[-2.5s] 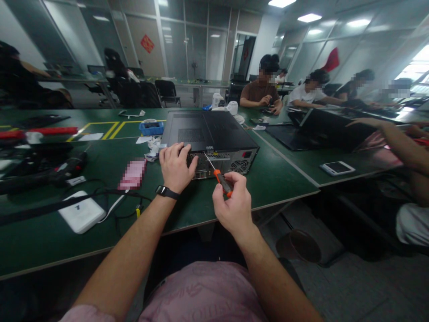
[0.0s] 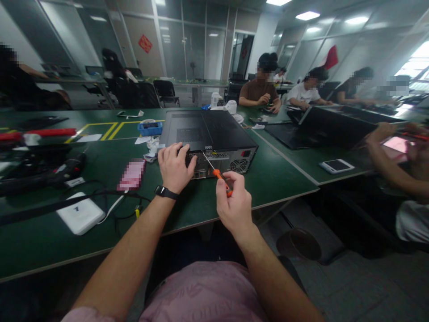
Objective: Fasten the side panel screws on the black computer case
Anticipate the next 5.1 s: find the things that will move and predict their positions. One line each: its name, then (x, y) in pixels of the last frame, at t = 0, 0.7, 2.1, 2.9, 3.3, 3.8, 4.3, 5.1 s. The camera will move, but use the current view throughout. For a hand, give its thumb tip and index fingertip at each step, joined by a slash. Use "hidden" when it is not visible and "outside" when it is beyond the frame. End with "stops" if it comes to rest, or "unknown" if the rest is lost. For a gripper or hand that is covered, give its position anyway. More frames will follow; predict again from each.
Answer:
orange and black screwdriver: (217, 174) (217, 173) (224, 179) (231, 170) (232, 170) (231, 172) (231, 168) (227, 168)
right hand: (220, 183)/(223, 176) (221, 182)/(222, 177) (227, 192)/(229, 184) (227, 184)/(228, 176) (228, 185)/(229, 176) (227, 185)/(227, 178) (225, 181)/(225, 173) (220, 182)/(222, 175)

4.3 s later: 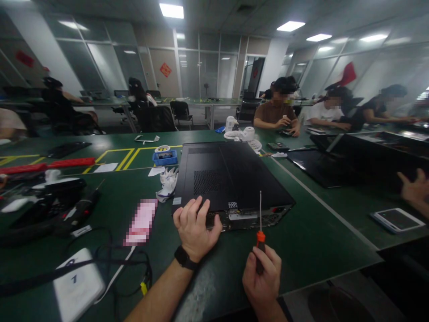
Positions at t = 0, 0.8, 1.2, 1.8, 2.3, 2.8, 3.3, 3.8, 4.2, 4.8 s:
orange and black screwdriver: (261, 237) (256, 238) (257, 241) (247, 271) (246, 268) (246, 268) (245, 267) (247, 266) stops
right hand: (253, 253)/(254, 248) (246, 255)/(251, 250) (248, 259)/(253, 255) (249, 297)/(253, 286) (247, 292)/(252, 282) (247, 292)/(250, 282) (249, 289)/(248, 273) (256, 290)/(256, 279) (258, 291)/(258, 278) (257, 288)/(259, 277)

